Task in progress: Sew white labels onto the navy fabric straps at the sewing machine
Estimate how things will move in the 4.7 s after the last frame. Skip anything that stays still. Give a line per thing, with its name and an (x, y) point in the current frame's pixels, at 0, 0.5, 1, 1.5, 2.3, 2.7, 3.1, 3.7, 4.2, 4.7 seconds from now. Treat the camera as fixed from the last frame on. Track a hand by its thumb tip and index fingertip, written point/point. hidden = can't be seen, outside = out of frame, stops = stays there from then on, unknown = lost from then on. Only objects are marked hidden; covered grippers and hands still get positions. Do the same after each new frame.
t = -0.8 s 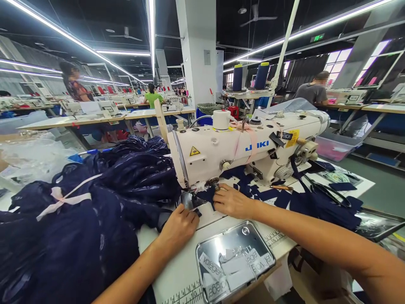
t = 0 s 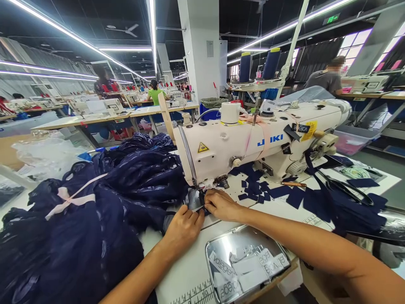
navy fabric strap: (169, 220) (169, 221) (200, 216) (200, 218) (201, 218) (205, 214) (206, 206) (205, 201) (205, 197) (199, 200)
left hand: (199, 218)/(203, 212) (198, 217)/(202, 215) (197, 221)/(197, 225) (197, 226)/(201, 228) (196, 226)/(197, 229) (196, 225)/(203, 227) (198, 215)/(207, 217) (203, 209)/(208, 210) (203, 207)/(209, 207) (185, 206)/(200, 201)
right hand: (205, 205)/(208, 210) (206, 208)/(204, 212) (214, 218)/(206, 219) (205, 212)/(203, 210) (210, 217)/(204, 217) (214, 211)/(205, 210) (217, 203)/(204, 200) (217, 199)/(204, 196) (215, 197)/(204, 195) (212, 210)/(206, 205)

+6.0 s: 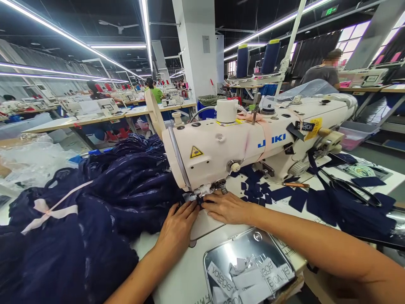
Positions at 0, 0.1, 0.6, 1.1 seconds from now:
left hand: (187, 222)/(200, 208) (186, 219)/(200, 207) (187, 213)/(191, 207) (189, 204)/(193, 197)
right hand: (208, 213)/(203, 207) (208, 214)/(203, 206) (208, 203)/(204, 197) (222, 210)/(217, 208)

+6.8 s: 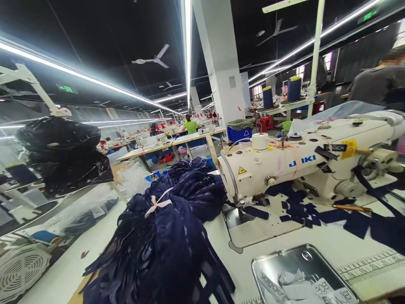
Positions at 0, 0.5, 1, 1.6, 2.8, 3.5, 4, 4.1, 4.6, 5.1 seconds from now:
navy fabric strap: hidden hidden (213, 252) (221, 239) (248, 225) (240, 222) (235, 222) (234, 227) (238, 236) (238, 231)
white printed label: hidden hidden hidden hidden (281, 266) (273, 231) (240, 227) (239, 225) (241, 228) (243, 226)

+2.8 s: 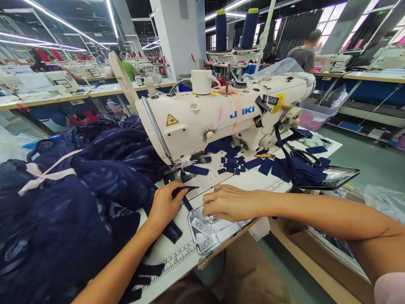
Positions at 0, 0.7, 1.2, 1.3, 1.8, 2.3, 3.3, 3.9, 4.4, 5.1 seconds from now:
navy fabric strap: (184, 190) (174, 189) (165, 192) (163, 198) (170, 205) (170, 200) (183, 188) stops
white printed label: (209, 218) (206, 191) (171, 196) (170, 194) (173, 196) (176, 193) hidden hidden hidden hidden
small navy fabric piece: hidden hidden hidden hidden hidden hidden (196, 174) (186, 173) (182, 177) (184, 178)
left hand: (187, 188)/(187, 191) (181, 190)/(180, 194) (175, 192)/(176, 196) (174, 191)/(177, 194) (178, 192)/(177, 196) (176, 194)/(176, 198) (182, 192)/(182, 196) (180, 193)/(181, 195) (181, 193)/(184, 189) (177, 194)/(180, 199)
right hand: (212, 217)/(208, 220) (208, 185)/(212, 186) (174, 187)/(178, 188) (175, 184)/(178, 186) (174, 188)/(180, 188) (189, 184)/(190, 181) (203, 187)/(204, 185) (191, 182)/(194, 183) (188, 183)/(189, 187) (194, 193)/(189, 194)

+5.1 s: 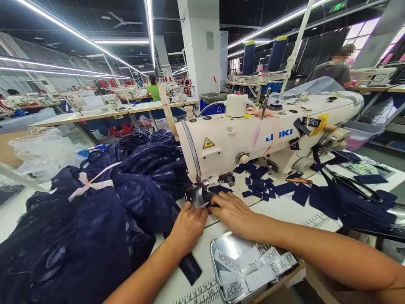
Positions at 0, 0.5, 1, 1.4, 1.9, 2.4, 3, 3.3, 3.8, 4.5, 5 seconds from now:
navy fabric strap: (206, 208) (208, 203) (209, 199) (208, 196) (208, 194) (204, 197) stops
left hand: (201, 214)/(203, 220) (204, 214)/(210, 217) (204, 211)/(212, 211) (207, 208)/(213, 208) (205, 205)/(211, 206) (192, 211)/(208, 202) (192, 210)/(206, 200) (191, 204)/(204, 196) (197, 199)/(197, 193) (196, 197)/(199, 192) (198, 193)/(198, 191)
right hand: (218, 215)/(212, 215) (218, 202)/(211, 201) (219, 199)/(209, 196) (219, 196)/(209, 193) (217, 194)/(208, 192) (217, 212)/(209, 201) (213, 213)/(208, 198) (213, 205)/(208, 193) (222, 208)/(220, 200) (224, 201)/(222, 205) (218, 202)/(217, 205)

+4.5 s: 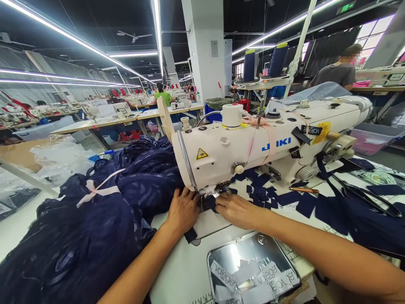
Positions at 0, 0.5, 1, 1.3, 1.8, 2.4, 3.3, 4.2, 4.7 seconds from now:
navy fabric strap: hidden hidden hidden (195, 237) (208, 219) (202, 219) (197, 225) (203, 228) (208, 204)
left hand: (196, 205)/(199, 200) (197, 200)/(198, 198) (190, 204)/(195, 200) (186, 221)/(189, 226) (210, 219)/(209, 224) (208, 220)/(207, 223) (203, 219)/(205, 222) (207, 225)/(203, 231) (207, 212)/(209, 216)
right hand: (224, 210)/(222, 214) (218, 210)/(217, 213) (223, 199)/(223, 202) (223, 199)/(226, 200) (232, 213)/(231, 210) (217, 273)/(216, 269) (208, 209)/(211, 212) (213, 210)/(214, 207) unknown

